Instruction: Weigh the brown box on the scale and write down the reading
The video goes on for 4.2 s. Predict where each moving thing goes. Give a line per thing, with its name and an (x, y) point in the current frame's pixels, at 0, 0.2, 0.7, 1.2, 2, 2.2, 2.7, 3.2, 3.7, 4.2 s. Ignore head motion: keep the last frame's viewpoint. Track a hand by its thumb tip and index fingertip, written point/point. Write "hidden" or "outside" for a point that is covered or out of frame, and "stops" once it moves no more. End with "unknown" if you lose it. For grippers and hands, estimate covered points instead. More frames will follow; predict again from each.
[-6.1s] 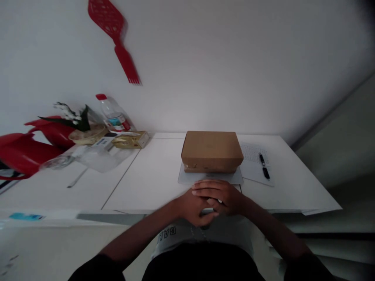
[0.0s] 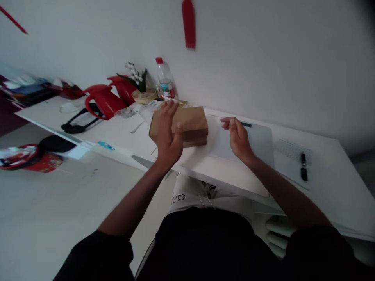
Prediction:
black pen: (304, 166) (304, 166) (304, 166) (304, 166) (310, 164) (322, 158) (348, 169) (335, 167) stops
left hand: (182, 124)/(180, 103) (207, 121)/(212, 107) (279, 140)/(287, 138) (309, 199)/(321, 201) (306, 203)/(316, 197) (306, 204)/(316, 197) (307, 205)/(315, 197) (306, 204)/(312, 197) stops
right hand: (232, 118)/(221, 122) (242, 125)/(233, 136) (264, 156)/(262, 163) (310, 161)/(315, 166) (314, 157)/(309, 153) (327, 154)/(325, 151) (327, 154)/(319, 155) (308, 155)/(311, 164) stops

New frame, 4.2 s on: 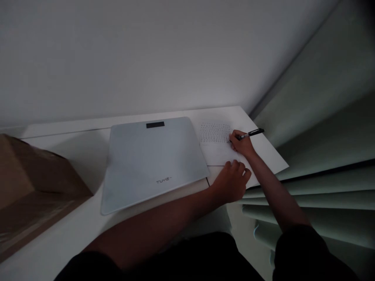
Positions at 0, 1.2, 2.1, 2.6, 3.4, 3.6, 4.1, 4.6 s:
black pen: (247, 135) (248, 136) (247, 134) (236, 141) (222, 130) (221, 134) stops
left hand: (244, 182)/(244, 173) (245, 182)/(244, 173) (244, 182)/(244, 174) (245, 182)/(246, 173) (243, 181)/(246, 172) (243, 181)/(246, 174) (249, 186)/(249, 185) (228, 227)/(231, 219)
right hand: (229, 135)/(233, 141) (230, 134)/(234, 141) (230, 134)/(234, 140) (230, 131)/(233, 128) (231, 129)/(228, 129) (234, 128)/(229, 131) (232, 130)/(234, 136) (232, 132)/(235, 138)

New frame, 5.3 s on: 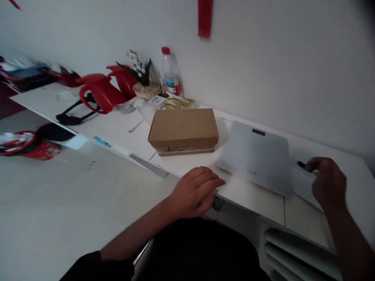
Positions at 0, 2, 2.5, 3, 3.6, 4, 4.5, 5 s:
brown cardboard box: (184, 130) hidden (193, 124) (234, 124) (268, 139) (268, 145) stops

